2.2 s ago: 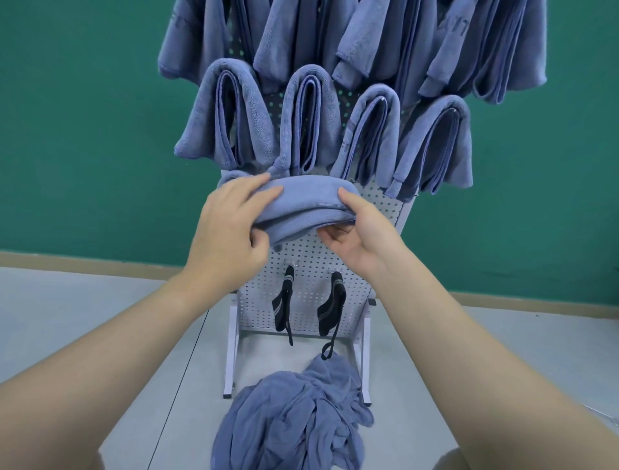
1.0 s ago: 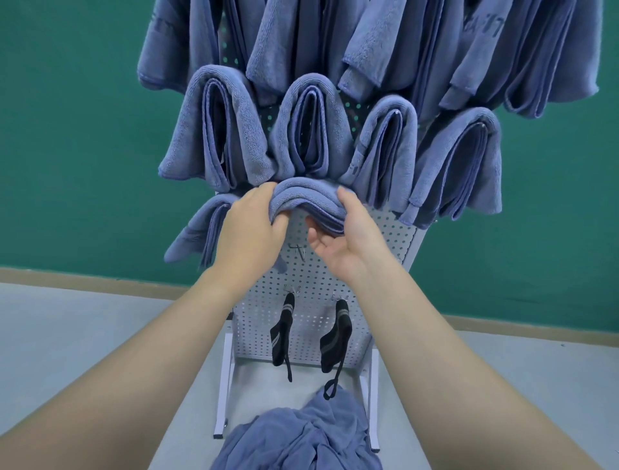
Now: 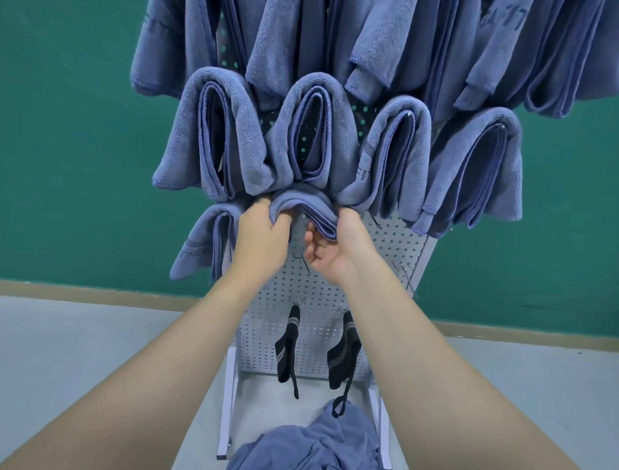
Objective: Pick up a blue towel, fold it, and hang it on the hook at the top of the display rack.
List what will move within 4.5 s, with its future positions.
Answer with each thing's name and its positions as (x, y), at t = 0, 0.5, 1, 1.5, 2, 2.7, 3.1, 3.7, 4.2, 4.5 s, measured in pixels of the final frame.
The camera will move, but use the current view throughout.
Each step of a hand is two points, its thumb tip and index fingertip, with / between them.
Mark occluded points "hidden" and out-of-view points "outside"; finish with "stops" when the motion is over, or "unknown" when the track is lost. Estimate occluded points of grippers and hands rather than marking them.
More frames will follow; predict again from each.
blue towel: (305, 203) (304, 219) (302, 219) (300, 219) (302, 238) stops
blue towel: (295, 452) (295, 452) (295, 452) (295, 452) (295, 452) outside outside (294, 464) outside outside
left hand: (283, 208)/(285, 218) (290, 241)/(297, 238) (288, 241)/(291, 213) (275, 240)/(277, 211) (257, 292)/(266, 251) outside (288, 459)/outside (292, 363)/(301, 375) (311, 367)/(301, 384) (290, 338)/(271, 367)
right hand: (325, 211)/(309, 216) (316, 225)/(310, 231) (328, 223)/(315, 219) (332, 226)/(320, 238) (348, 273)/(362, 250) outside outside/(311, 468) (339, 380)/(346, 416) (453, 276)/(468, 313) (424, 327)/(431, 341)

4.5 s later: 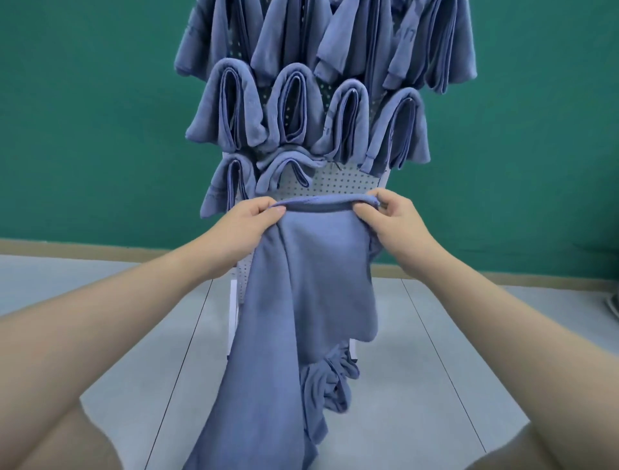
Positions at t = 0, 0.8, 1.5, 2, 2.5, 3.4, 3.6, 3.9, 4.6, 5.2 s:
blue towel: (295, 300) (318, 287) (292, 282) (291, 282) (299, 282) (301, 284) (300, 278) (302, 282) (280, 270) (285, 273)
left hand: (286, 206)/(276, 226) (331, 272)/(324, 250) (297, 222)/(301, 222) (292, 233)/(300, 231) (286, 242)/(289, 229) (297, 232)/(267, 223) (298, 229)/(277, 247) (286, 220)/(273, 239) (221, 202)/(228, 213) (224, 203)/(233, 205)
right hand: (355, 206)/(361, 217) (321, 209)/(319, 209) (302, 255)/(301, 261) (299, 245)/(298, 255) (297, 243)/(305, 252) (315, 227)/(302, 232) (311, 231)/(304, 227) (328, 236)/(322, 247) (346, 232)/(343, 232) (347, 237)/(346, 239)

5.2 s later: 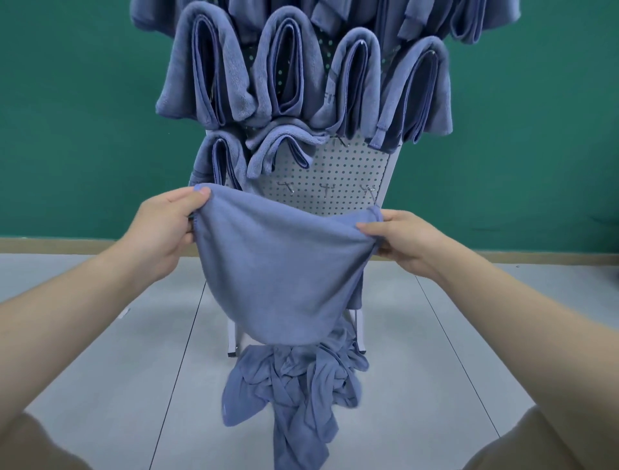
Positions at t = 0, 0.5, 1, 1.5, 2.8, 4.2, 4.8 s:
blue towel: (285, 266) (280, 260) (275, 265) (281, 272) (286, 232) (304, 263) (303, 236)
left hand: (208, 193)/(220, 194) (193, 193)/(205, 198) (191, 195)/(198, 204) (214, 209)/(217, 207) (207, 174)/(207, 159) (207, 199)/(197, 197) (206, 192)/(208, 188)
right hand: (355, 227)/(354, 229) (376, 207)/(367, 217) (354, 227)/(362, 234) (355, 225)/(355, 223) (378, 172)/(368, 189) (381, 199)/(369, 204) (401, 187)/(387, 192)

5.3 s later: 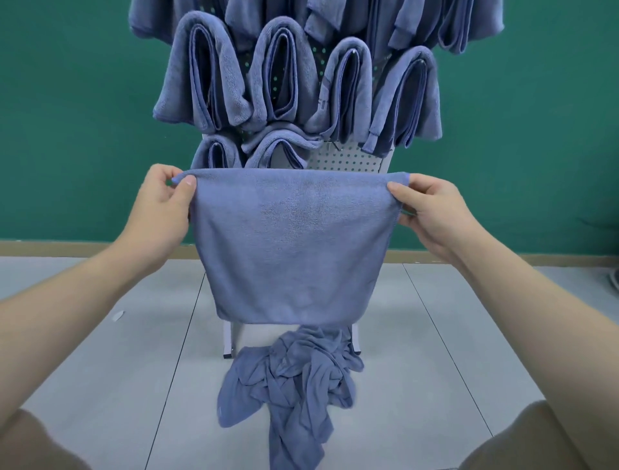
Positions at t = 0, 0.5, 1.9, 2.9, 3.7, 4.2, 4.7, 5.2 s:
blue towel: (290, 242) (287, 245) (283, 303) (283, 307) (306, 286) (314, 268) (304, 252) (287, 253)
left hand: (187, 174)/(187, 181) (181, 170)/(192, 189) (262, 230)/(261, 234) (296, 238)/(302, 235) (288, 263)/(317, 215) (306, 231)/(301, 226) (282, 195)/(278, 207) (279, 181)/(254, 187)
right hand: (389, 189)/(382, 186) (382, 201)/(373, 194) (316, 242)/(314, 254) (308, 237)/(302, 258) (322, 215)/(318, 231) (334, 199)/(326, 211) (351, 197)/(350, 216) (321, 207)/(315, 216)

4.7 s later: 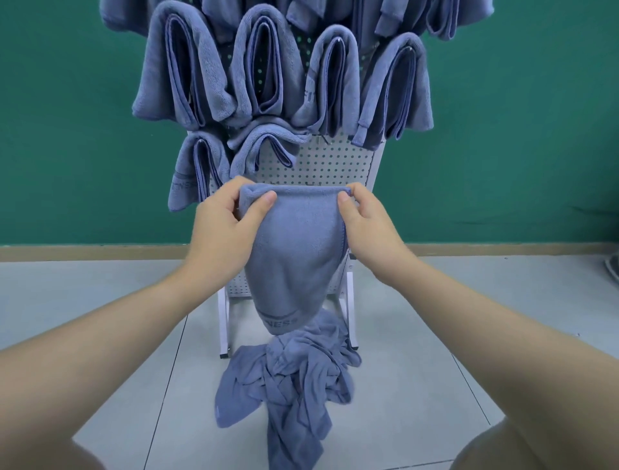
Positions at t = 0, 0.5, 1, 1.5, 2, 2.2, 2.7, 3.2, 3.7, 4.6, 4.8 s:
blue towel: (293, 250) (276, 252) (305, 257) (298, 254) (276, 263) (277, 271) (300, 271) (300, 270) (299, 237) (295, 253) (303, 227)
left hand: (268, 192)/(265, 205) (263, 177)/(239, 185) (270, 185)/(257, 200) (273, 187)/(272, 204) (275, 211)/(266, 200) (278, 216)/(269, 204) (293, 239)/(285, 241) (294, 236)/(288, 238) (283, 223)/(306, 206) (309, 221)/(308, 217) (322, 242)/(318, 239)
right hand: (341, 192)/(340, 211) (309, 204)/(304, 213) (329, 176)/(346, 210) (330, 172)/(345, 209) (292, 216)/(319, 247) (302, 218)/(331, 242) (318, 218)/(346, 240) (306, 217)/(338, 236) (292, 198)/(306, 230) (287, 168)/(270, 172) (307, 134)/(290, 134)

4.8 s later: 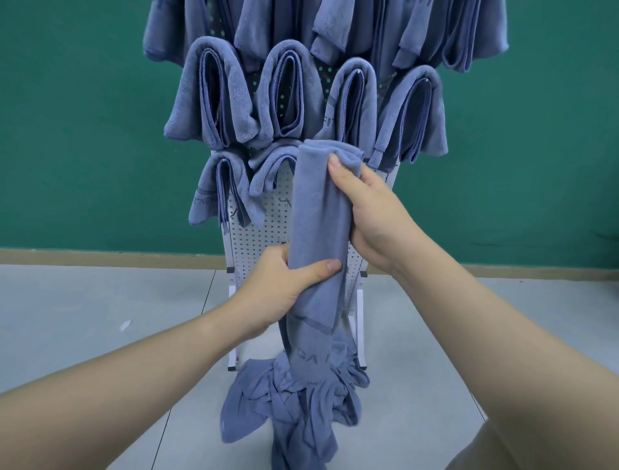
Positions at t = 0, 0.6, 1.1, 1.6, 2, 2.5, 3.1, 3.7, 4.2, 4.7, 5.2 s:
blue towel: (319, 247) (338, 221) (361, 220) (324, 237) (349, 232) (321, 242) (302, 255) (315, 254) (359, 231) (347, 203) (355, 176)
left hand: (337, 262)/(332, 258) (333, 285)/(333, 282) (334, 311)/(332, 304) (339, 273)/(330, 265) (353, 313)/(330, 316) (326, 263)/(327, 253) (306, 253)/(317, 244) (326, 242)/(344, 239) (350, 229)/(353, 204) (339, 214)/(348, 190) (333, 196)/(335, 173)
right hand: (327, 161)/(310, 159) (344, 165)/(338, 163) (372, 164)/(365, 165) (332, 175)/(316, 180) (369, 162)/(353, 164) (330, 185)/(322, 193) (357, 214)/(359, 222) (347, 256)/(341, 198) (378, 215)/(367, 200) (363, 202)/(360, 213) (377, 180)/(380, 193)

